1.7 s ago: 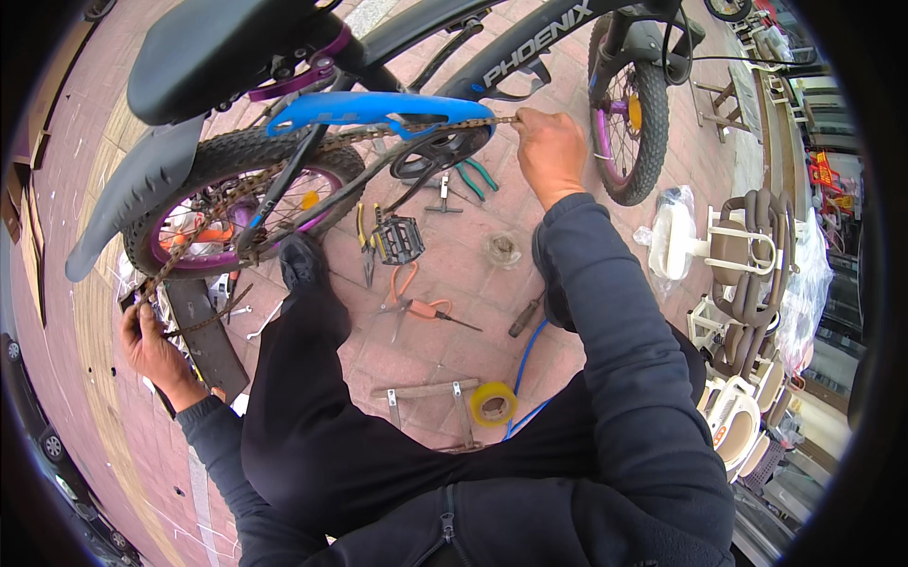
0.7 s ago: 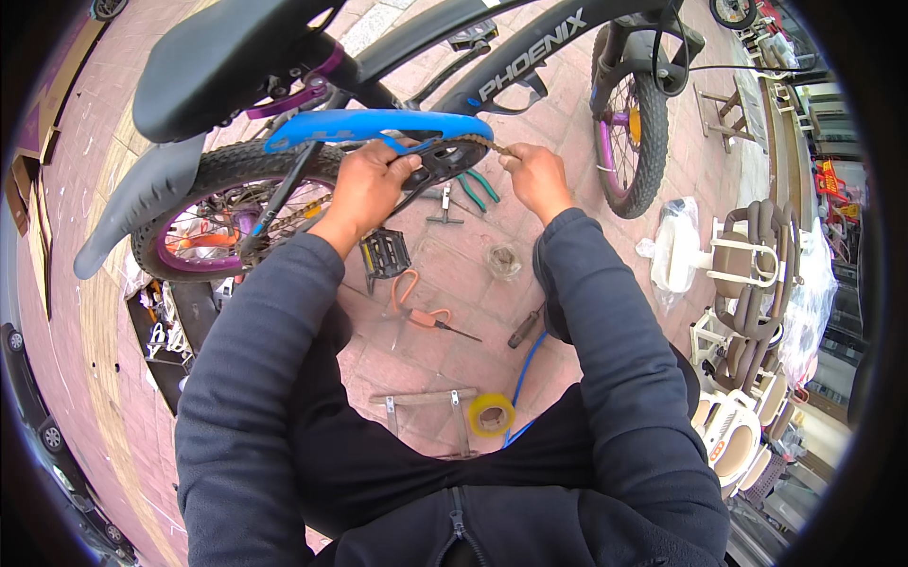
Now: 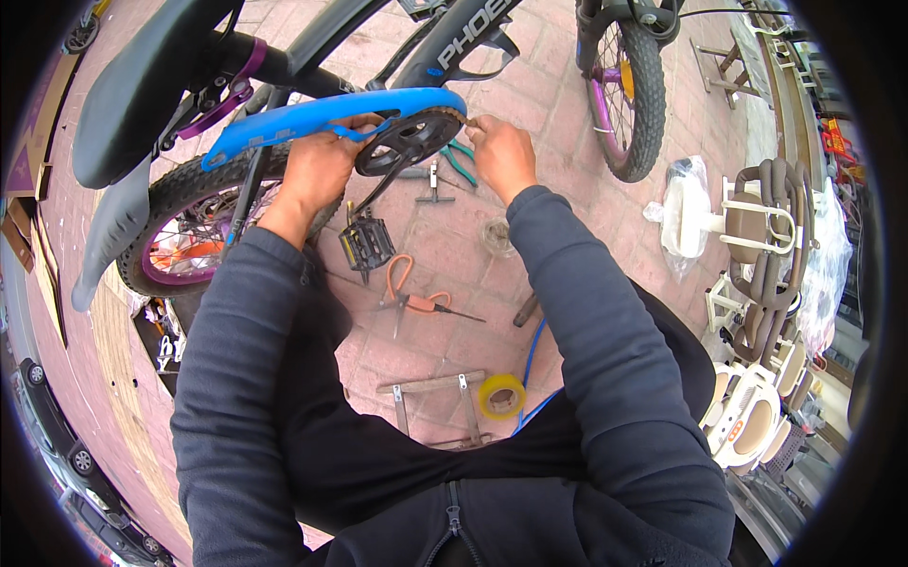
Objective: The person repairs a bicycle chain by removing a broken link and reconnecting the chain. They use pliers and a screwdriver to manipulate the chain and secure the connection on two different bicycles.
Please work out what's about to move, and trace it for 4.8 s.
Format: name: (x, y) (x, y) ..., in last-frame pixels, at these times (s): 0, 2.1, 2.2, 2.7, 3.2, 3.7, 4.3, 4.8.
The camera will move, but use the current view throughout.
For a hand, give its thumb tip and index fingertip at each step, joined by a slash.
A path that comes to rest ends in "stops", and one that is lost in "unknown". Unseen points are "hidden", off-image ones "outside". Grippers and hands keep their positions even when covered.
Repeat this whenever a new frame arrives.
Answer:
rusty bicycle chain: (355, 136) (364, 129) (364, 129) (363, 140) (348, 144) (336, 189) (272, 187) (312, 157)
blue chain guard: (333, 113) (334, 112) (335, 111) (339, 115) (498, 69) stops
left hand: (366, 135)/(377, 125) (361, 136)/(361, 130) (361, 138)/(361, 134) (349, 152)/(348, 147) (338, 169)/(343, 150) (262, 275)/(248, 265) (155, 284)/(149, 275) (158, 276)/(153, 273)
right hand: (470, 131)/(471, 131) (468, 116)/(486, 118) (468, 120)/(483, 120) (464, 123)/(473, 127) (467, 125)/(470, 130) (481, 121)/(488, 130) (484, 128)/(489, 137) (448, 151)/(439, 166)

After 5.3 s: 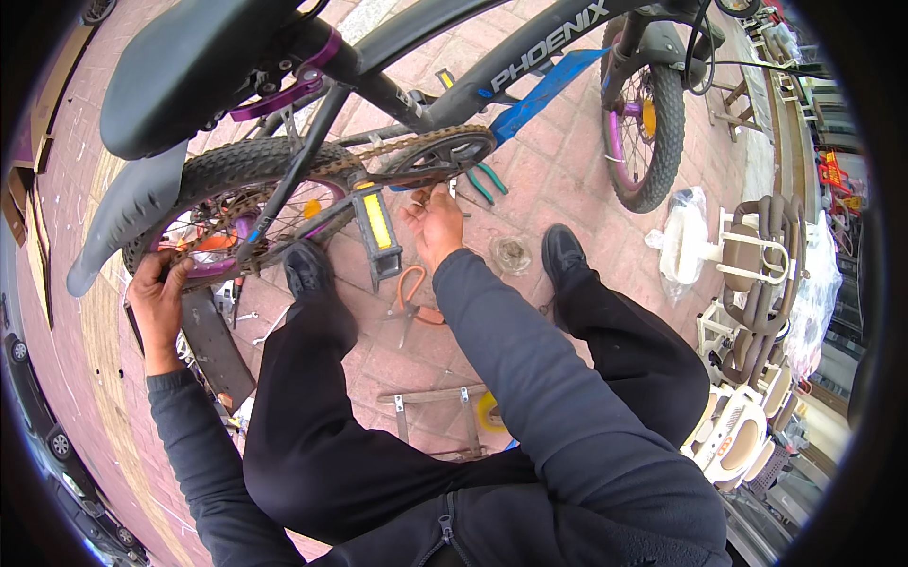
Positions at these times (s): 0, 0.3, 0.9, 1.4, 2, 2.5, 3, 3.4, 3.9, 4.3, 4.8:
rusty bicycle chain: (348, 162) (345, 168) (327, 176) (349, 195) (360, 187) stops
blue chain guard: (543, 94) (543, 94) (543, 94) (543, 94) (543, 94) (549, 95) (490, 71) (385, 110) stops
black pedal and crank: (376, 230) (376, 230) (376, 230) (376, 230) (376, 230) (376, 230) (376, 230) (551, 153) (535, 163) stops
left hand: (185, 262)/(175, 258) (209, 252)/(197, 244) (228, 248)/(214, 241) (259, 257)/(253, 250) (405, 201)/(411, 206) (414, 196)/(411, 197) (405, 194)/(404, 200) (395, 202)/(400, 202) (392, 212)/(388, 213) (276, 285)/(267, 282) (255, 262)/(247, 255)
right hand: (440, 183)/(422, 188) (412, 191)/(401, 190) (418, 192)/(406, 198) (411, 194)/(402, 198) (448, 184)/(439, 179) (526, 123)/(517, 119) (508, 107)/(504, 87) (521, 110)/(517, 95) (403, 194)/(397, 202) (410, 196)/(404, 201) (417, 195)/(412, 201)

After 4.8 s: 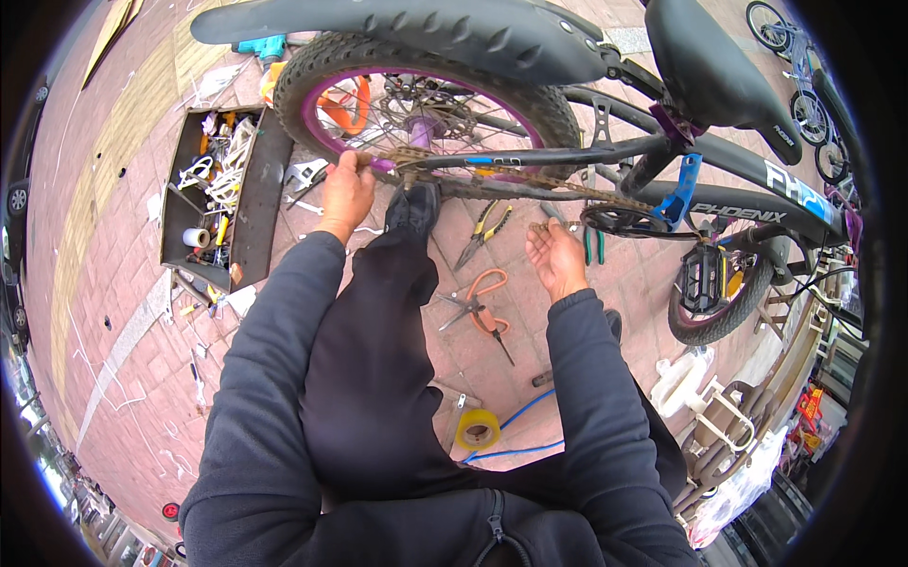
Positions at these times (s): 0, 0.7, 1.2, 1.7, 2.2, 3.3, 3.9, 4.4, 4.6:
left hand: (376, 167)/(371, 155) (352, 172)/(347, 164) (318, 144)/(316, 133) (373, 170)/(368, 166) (417, 176)/(423, 173) (348, 163)/(344, 166) (451, 186)/(458, 185) (482, 198)/(480, 197) (492, 203)/(487, 201)
right hand: (553, 220)/(545, 221) (549, 223)/(542, 225) (550, 223)/(543, 226) (549, 223)/(542, 227) (545, 223)/(540, 227) (547, 225)/(540, 229) (539, 222)/(535, 225) (530, 215)/(528, 218) (531, 212)/(528, 217)

